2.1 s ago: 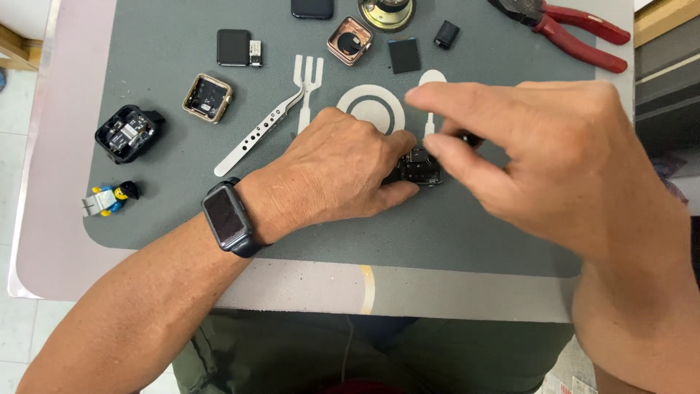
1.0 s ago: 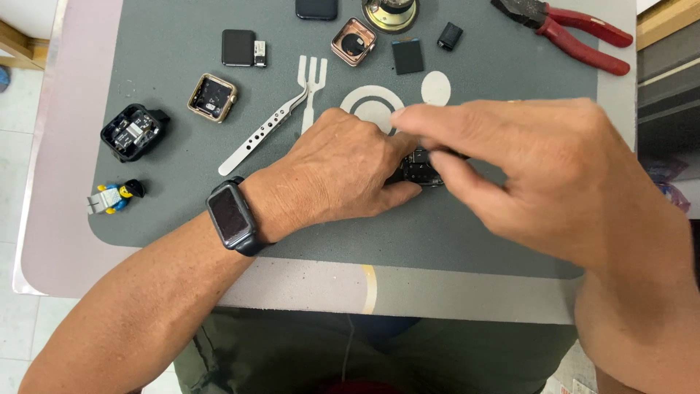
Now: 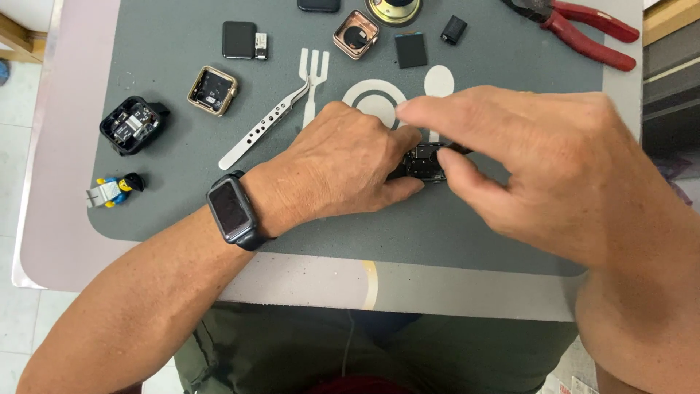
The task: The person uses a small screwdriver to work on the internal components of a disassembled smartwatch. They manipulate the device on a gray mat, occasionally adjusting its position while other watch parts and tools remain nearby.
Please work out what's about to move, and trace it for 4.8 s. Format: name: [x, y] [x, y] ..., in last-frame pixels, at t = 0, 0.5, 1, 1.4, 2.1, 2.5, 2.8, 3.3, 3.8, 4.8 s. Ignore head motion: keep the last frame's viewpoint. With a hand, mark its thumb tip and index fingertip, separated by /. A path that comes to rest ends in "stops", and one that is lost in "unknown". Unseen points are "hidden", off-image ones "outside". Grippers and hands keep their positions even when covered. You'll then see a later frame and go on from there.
black precision screwdriver: [457, 149] [478, 138] [455, 146] [474, 137] [470, 140] [473, 135] [475, 134] [485, 134] stops
left hand: [416, 180]/[385, 156] [417, 183]/[391, 151] [416, 180]/[388, 152] [417, 182]/[389, 150] [415, 181]/[388, 152] [416, 178]/[391, 154] [416, 180]/[393, 148] [416, 181]/[386, 155] [415, 183]/[385, 155] [412, 181]/[405, 151]
right hand: [464, 135]/[411, 116] [459, 124]/[452, 125] [456, 139]/[410, 114] [471, 124]/[423, 101] [483, 140]/[416, 97] [461, 128]/[425, 80] [467, 130]/[423, 70] [489, 124]/[441, 71] [496, 128]/[448, 69] [496, 126]/[449, 68]

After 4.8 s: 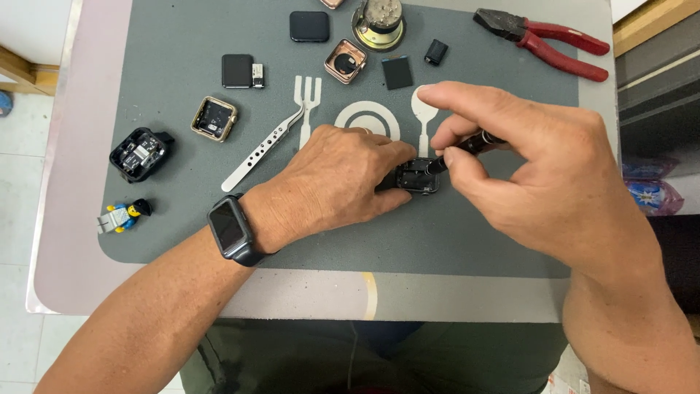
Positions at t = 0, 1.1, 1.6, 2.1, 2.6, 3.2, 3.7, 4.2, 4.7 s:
black precision screwdriver: [466, 148] [516, 195] [541, 235] [546, 246] [555, 253] [559, 258] [563, 258] [553, 256] [547, 252]
silver perforated tweezers: [265, 147] [265, 147] [287, 131] [388, 223] hidden hidden hidden hidden outside
left hand: [404, 194]/[396, 167] [342, 141]/[332, 120] [272, 156]/[268, 151] [378, 220]/[416, 187] [400, 182]/[424, 197] [399, 166]/[394, 189] [402, 167]/[392, 185] [397, 20]/[400, 64] outside/[350, 12]
right hand: [474, 143]/[428, 95] [520, 183]/[550, 145] [559, 228]/[600, 200] [564, 239]/[596, 207] [568, 246]/[599, 213] [572, 251]/[601, 215] [577, 251]/[602, 215] [568, 252]/[591, 212] [564, 247]/[586, 211]

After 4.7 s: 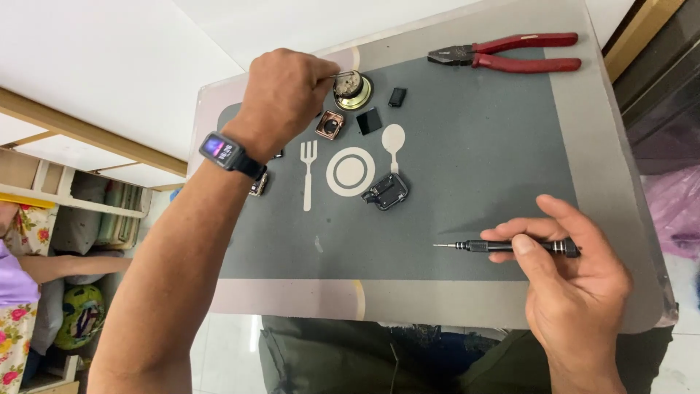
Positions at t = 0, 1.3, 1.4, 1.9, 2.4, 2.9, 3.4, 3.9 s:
black precision screwdriver: [506, 246] [396, 191] [356, 174] [362, 176] [364, 173] [356, 173] hidden hidden
opened black smartwatch body: [387, 192] [388, 193] [389, 189] [392, 195] [391, 194] [389, 194] [371, 196] [374, 195]
silver perforated tweezers: [331, 77] [286, 212] stops
left hand: [324, 76]/[310, 95] [395, 214]/[384, 171] [394, 208]/[394, 169] [385, 213]/[387, 185] [386, 215]/[389, 181] [384, 214]/[386, 182] [380, 206]/[368, 190] [382, 207]/[372, 181]
right hand: [522, 240]/[540, 200] [396, 156]/[395, 111] [353, 137]/[335, 113] [364, 155]/[355, 149] [366, 151]/[359, 144] [356, 152]/[347, 140] [346, 151]/[359, 162] [346, 154]/[363, 162]

